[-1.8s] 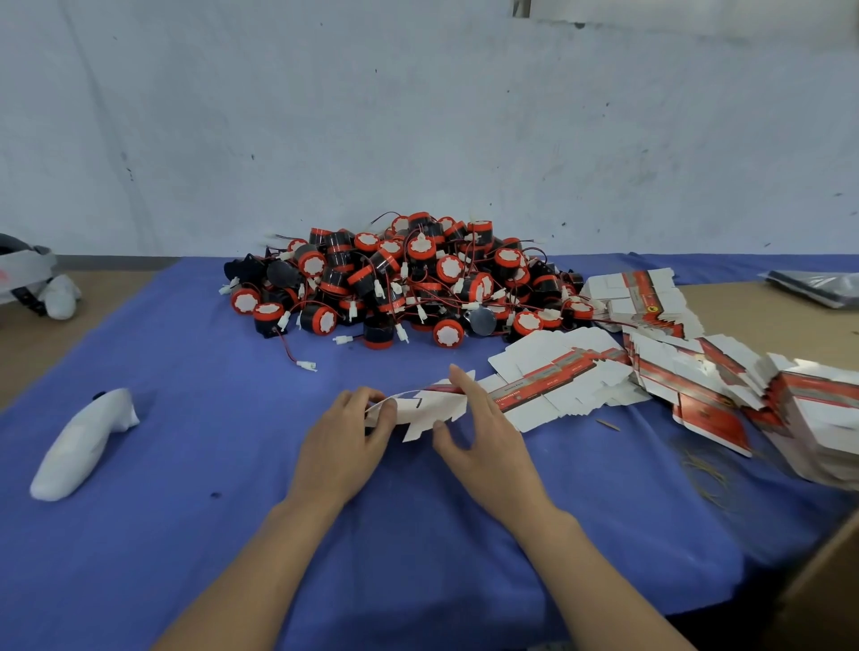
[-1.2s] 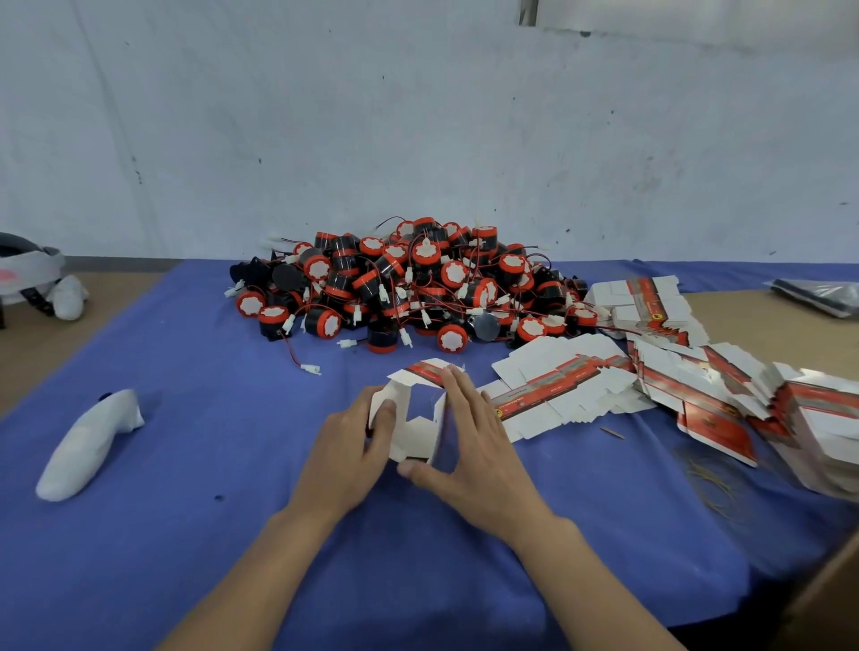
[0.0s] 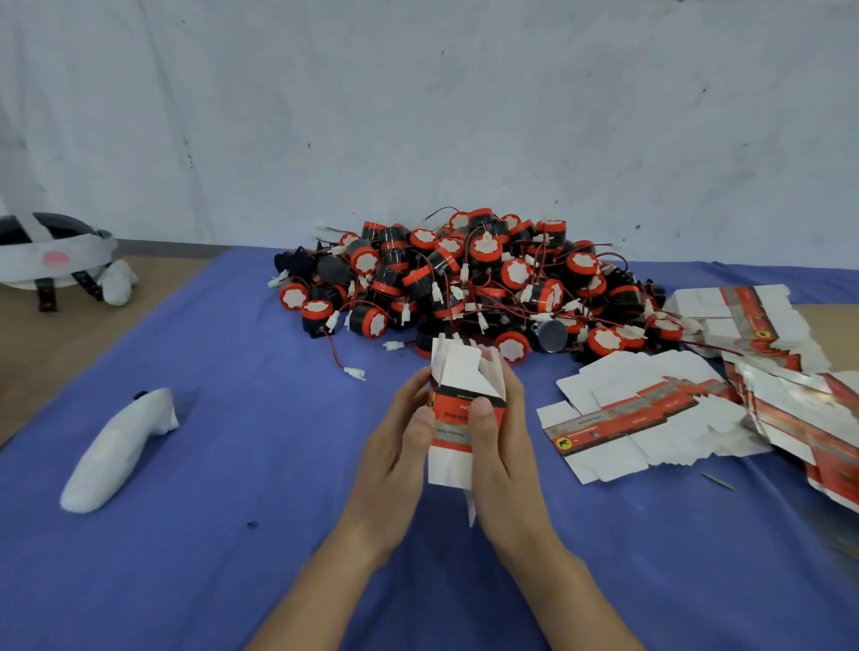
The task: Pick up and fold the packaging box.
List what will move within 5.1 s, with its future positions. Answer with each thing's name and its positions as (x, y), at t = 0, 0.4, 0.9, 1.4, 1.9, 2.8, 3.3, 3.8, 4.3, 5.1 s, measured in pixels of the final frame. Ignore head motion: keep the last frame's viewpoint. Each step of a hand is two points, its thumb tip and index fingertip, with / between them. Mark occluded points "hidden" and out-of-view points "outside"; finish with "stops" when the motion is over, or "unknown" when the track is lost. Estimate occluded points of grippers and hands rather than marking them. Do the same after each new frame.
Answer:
red and white packaging box: (464, 416) (455, 429) (441, 444) (436, 452) (441, 449) (453, 449) (459, 447) (447, 427) (437, 414) (424, 406)
left hand: (429, 403)/(443, 362) (437, 408)/(449, 369) (435, 412)/(430, 381) (421, 434)/(435, 415) (425, 417)/(438, 383) (444, 399)/(476, 410) (458, 421)/(467, 393) (429, 401)/(467, 392) (423, 389)/(445, 378) (443, 453)/(465, 432)
right hand: (477, 397)/(483, 346) (466, 404)/(450, 384) (445, 435)/(435, 406) (432, 444)/(435, 380) (442, 441)/(442, 400) (452, 433)/(457, 387) (423, 445)/(434, 391) (459, 422)/(462, 366) (478, 409)/(463, 374) (456, 407)/(454, 377)

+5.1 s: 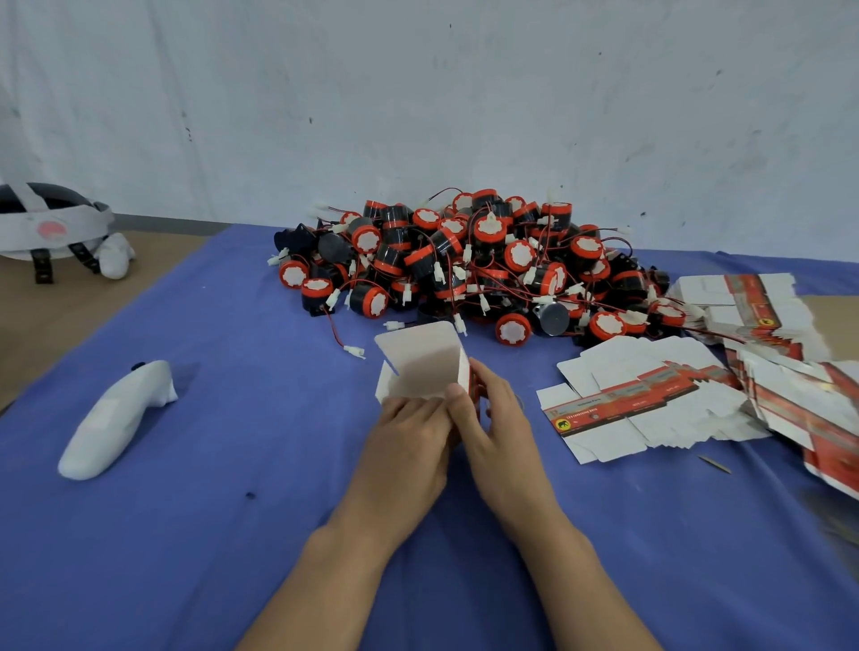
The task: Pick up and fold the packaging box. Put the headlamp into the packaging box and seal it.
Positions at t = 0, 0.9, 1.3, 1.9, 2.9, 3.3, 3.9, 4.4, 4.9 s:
red and white packaging box: (424, 383) (435, 397) (438, 398) (477, 412) stops
red and black headlamp: (369, 301) (369, 301) (369, 301) (369, 301) (341, 264) (300, 354) (478, 431) (481, 437) (511, 428)
left hand: (442, 429)/(465, 409) (391, 388)/(405, 371) (389, 379)/(394, 363) (362, 344)/(378, 337) (330, 264)/(339, 251) (305, 365)/(316, 347) (476, 447)/(447, 386) (434, 418)/(447, 402) (455, 445)/(474, 420)
right hand: (457, 383)/(455, 354) (552, 429)/(559, 402) (519, 420)/(513, 404) (543, 406)/(538, 402) (562, 394)/(560, 365) (561, 413)/(563, 378) (450, 461)/(487, 382) (439, 462)/(480, 398) (466, 455)/(524, 392)

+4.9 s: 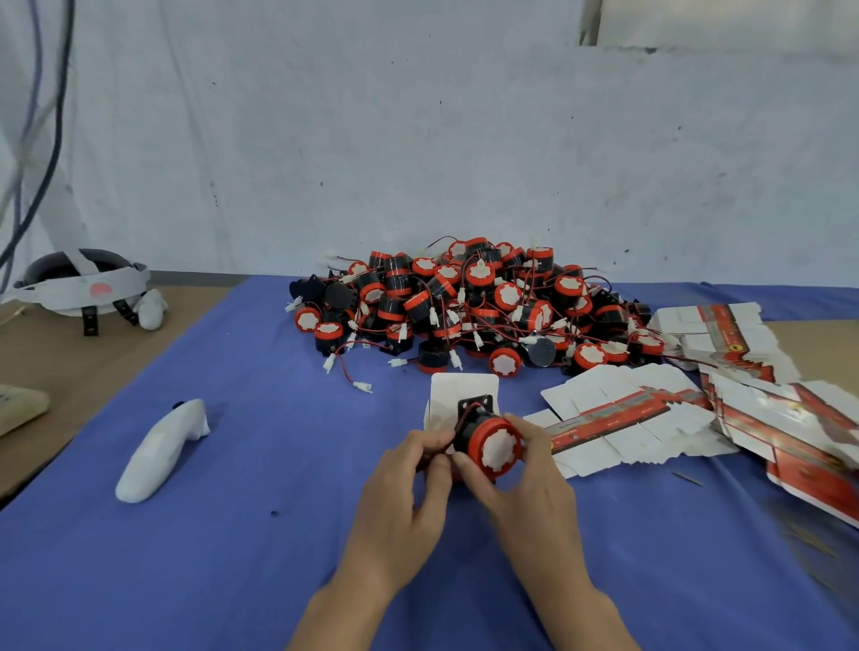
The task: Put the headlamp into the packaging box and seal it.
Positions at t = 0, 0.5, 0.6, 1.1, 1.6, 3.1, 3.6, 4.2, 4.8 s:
red and black headlamp: (489, 442) (470, 440) (468, 440) (488, 436) (458, 403) (450, 442) stops
left hand: (446, 460)/(461, 438) (480, 478)/(461, 416) (463, 468)/(457, 409) (469, 449)/(469, 412) (439, 393)/(451, 384) (425, 429)/(436, 403) (393, 451)/(417, 434) (397, 463)/(441, 418) (427, 450)/(440, 404)
right hand: (453, 466)/(499, 413) (480, 448)/(485, 433) (475, 448)/(484, 438) (485, 441)/(496, 417) (537, 427)/(538, 394) (463, 459)/(461, 435) stops

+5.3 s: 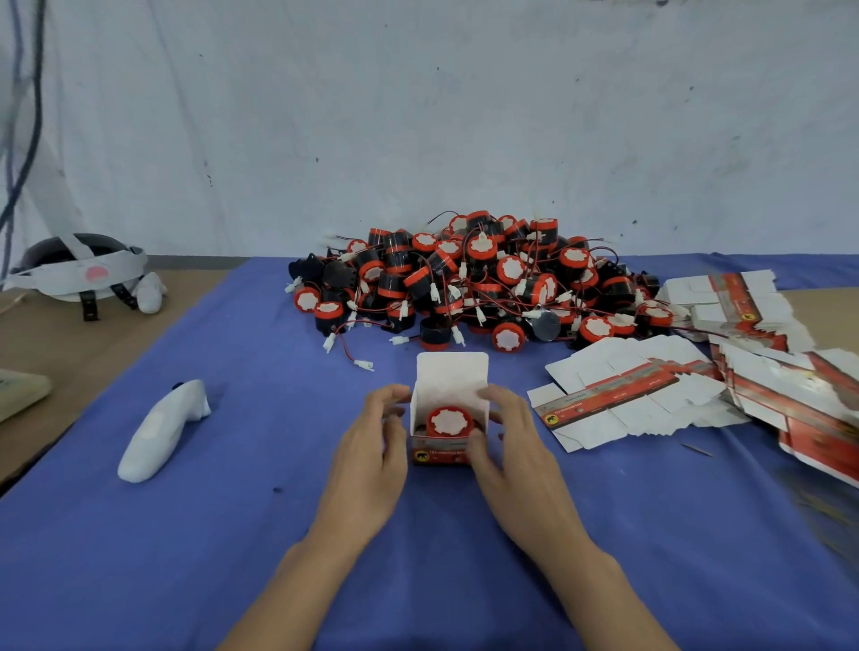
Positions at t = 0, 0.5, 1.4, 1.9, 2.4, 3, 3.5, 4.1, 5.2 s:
red and white packaging box: (448, 423) (454, 426) (454, 438) (451, 437) (452, 443) (450, 442) stops
left hand: (390, 418)/(410, 390) (429, 424)/(446, 428) (421, 435)/(436, 417) (440, 442)/(454, 418) (440, 438)/(452, 418) (426, 434)/(435, 415) (424, 428)/(437, 418) (410, 429)/(431, 431) (435, 439)/(446, 428)
right hand: (473, 433)/(472, 397) (479, 429)/(466, 424) (466, 435)/(469, 415) (459, 434)/(459, 411) (465, 436)/(461, 417) (464, 433)/(451, 419) (468, 434)/(461, 429) (476, 437)/(466, 411) (472, 443)/(468, 430)

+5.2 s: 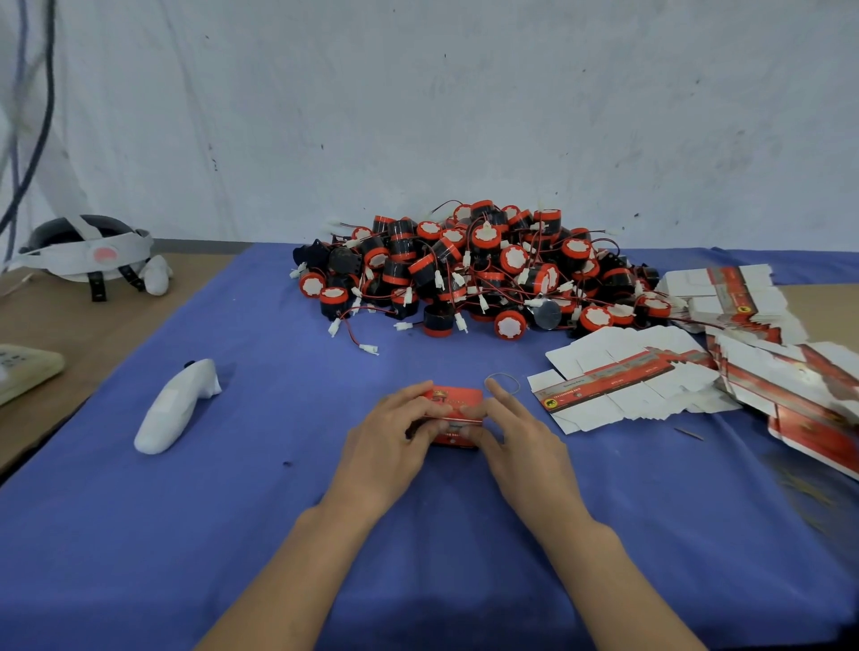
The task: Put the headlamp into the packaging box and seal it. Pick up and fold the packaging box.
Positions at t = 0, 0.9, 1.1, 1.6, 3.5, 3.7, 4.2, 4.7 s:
left hand: (439, 419)/(450, 408) (430, 426)/(440, 419) (440, 423)/(444, 411) (442, 428)/(451, 419) (498, 360)/(514, 371) (449, 368)/(458, 360) (429, 363)/(442, 359) (422, 363)/(435, 356)
right hand: (475, 423)/(471, 412) (474, 439)/(468, 428) (472, 431)/(468, 423) (470, 424)/(457, 414) (574, 382)/(560, 368) (521, 376)/(513, 361) (514, 339)/(517, 324) (505, 321)/(520, 315)

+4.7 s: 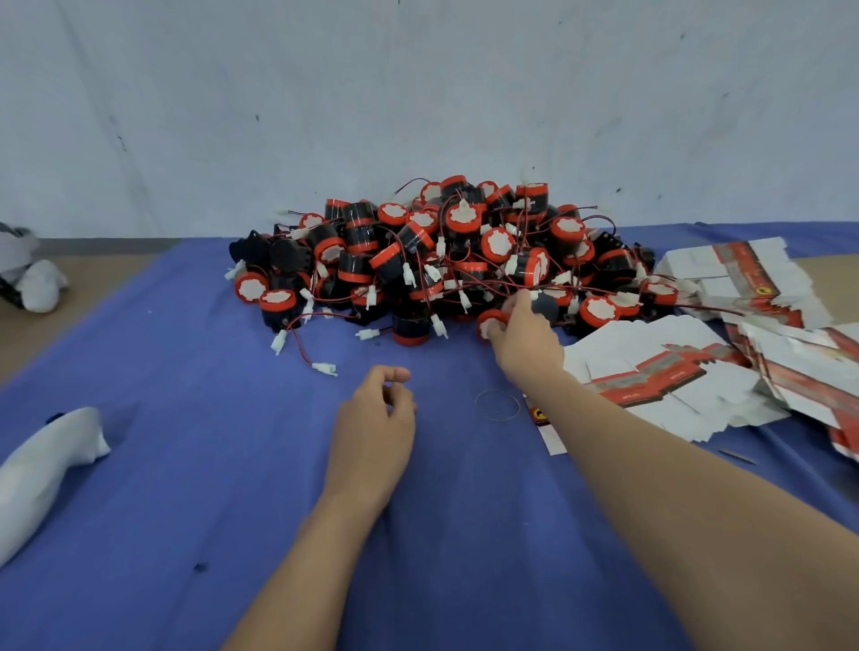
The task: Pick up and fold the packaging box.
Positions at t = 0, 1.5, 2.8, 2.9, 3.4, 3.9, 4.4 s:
red and black headlamp: (494, 325) (522, 386) (441, 406) stops
red and white packaging box: (611, 389) (611, 389) (578, 403) (574, 404) (560, 396) (563, 389) (577, 390)
left hand: (394, 387)/(411, 377) (446, 385)/(455, 377) (562, 443)/(534, 390) (574, 456)/(549, 389) (539, 418)/(528, 434) (524, 399)/(514, 430) (601, 489)/(591, 383)
right hand: (494, 322)/(510, 312) (523, 371)/(521, 346) (630, 431)/(649, 383) (637, 433)/(649, 382) (629, 394)/(637, 361) (589, 408)/(616, 340) (621, 403)/(648, 345)

